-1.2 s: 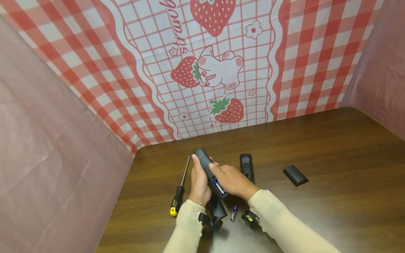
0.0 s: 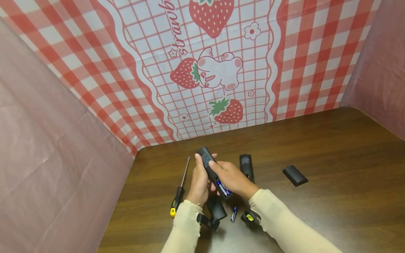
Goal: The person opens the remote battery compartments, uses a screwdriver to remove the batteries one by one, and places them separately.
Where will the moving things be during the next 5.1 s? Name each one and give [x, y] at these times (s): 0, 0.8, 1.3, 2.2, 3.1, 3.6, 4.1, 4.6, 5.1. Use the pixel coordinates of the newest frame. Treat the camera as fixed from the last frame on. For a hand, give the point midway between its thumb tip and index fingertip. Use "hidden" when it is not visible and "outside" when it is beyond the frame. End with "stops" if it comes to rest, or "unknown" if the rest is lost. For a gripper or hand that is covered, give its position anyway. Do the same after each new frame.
left hand: [210, 154] [205, 161] [210, 170] [203, 174] [196, 175] [191, 180] [185, 181] [186, 187] [189, 183]

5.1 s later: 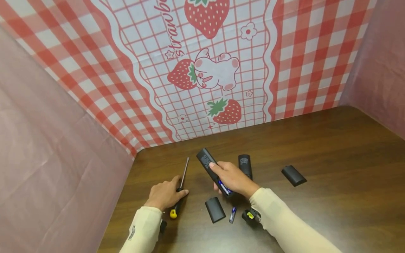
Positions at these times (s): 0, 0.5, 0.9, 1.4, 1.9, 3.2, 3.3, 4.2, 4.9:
black remote control: [214, 172] [214, 173] [213, 173] [214, 172] [214, 172] [220, 166] [221, 166] [227, 164] [225, 163]
screwdriver with black and yellow handle: [180, 188] [182, 189] [182, 189] [182, 189] [183, 187] [179, 185] [180, 185] [188, 196] [188, 200]
blue and silver battery: [224, 188] [223, 188] [223, 188] [224, 188] [224, 187] [226, 182] [226, 181] [229, 178] [231, 179]
left hand: [188, 184] [189, 184] [189, 184] [189, 186] [188, 187] [182, 187] [183, 188] [192, 203] [194, 204]
right hand: [214, 169] [214, 168] [214, 169] [215, 169] [215, 169] [220, 163] [221, 163] [227, 160] [226, 161]

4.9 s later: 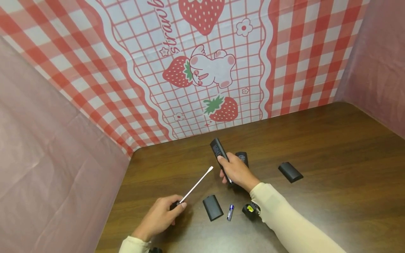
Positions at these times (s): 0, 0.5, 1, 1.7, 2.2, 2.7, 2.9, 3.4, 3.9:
screwdriver with black and yellow handle: [182, 201] [186, 202] [189, 203] [190, 205] [191, 205] [189, 206] [189, 205] [189, 200] [189, 199]
left hand: [191, 203] [195, 205] [197, 207] [200, 208] [200, 208] [198, 208] [195, 209] [195, 203] [195, 201]

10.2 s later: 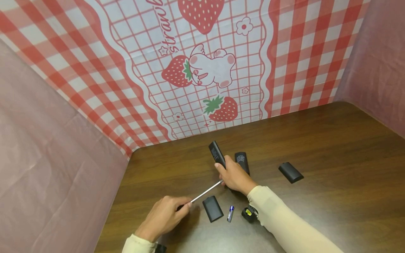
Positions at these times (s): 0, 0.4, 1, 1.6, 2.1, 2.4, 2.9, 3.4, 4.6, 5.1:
blue and silver battery: hidden hidden hidden hidden hidden hidden [223, 189] [215, 193] stops

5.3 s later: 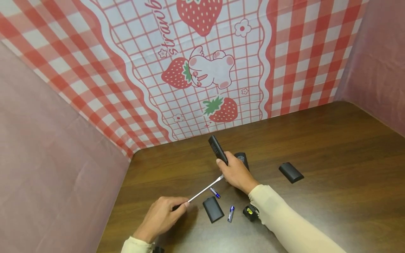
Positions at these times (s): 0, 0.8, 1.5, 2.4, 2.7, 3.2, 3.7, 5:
right hand: [222, 158] [221, 160] [218, 162] [219, 162] [219, 162] [219, 162] [220, 162] [217, 165]

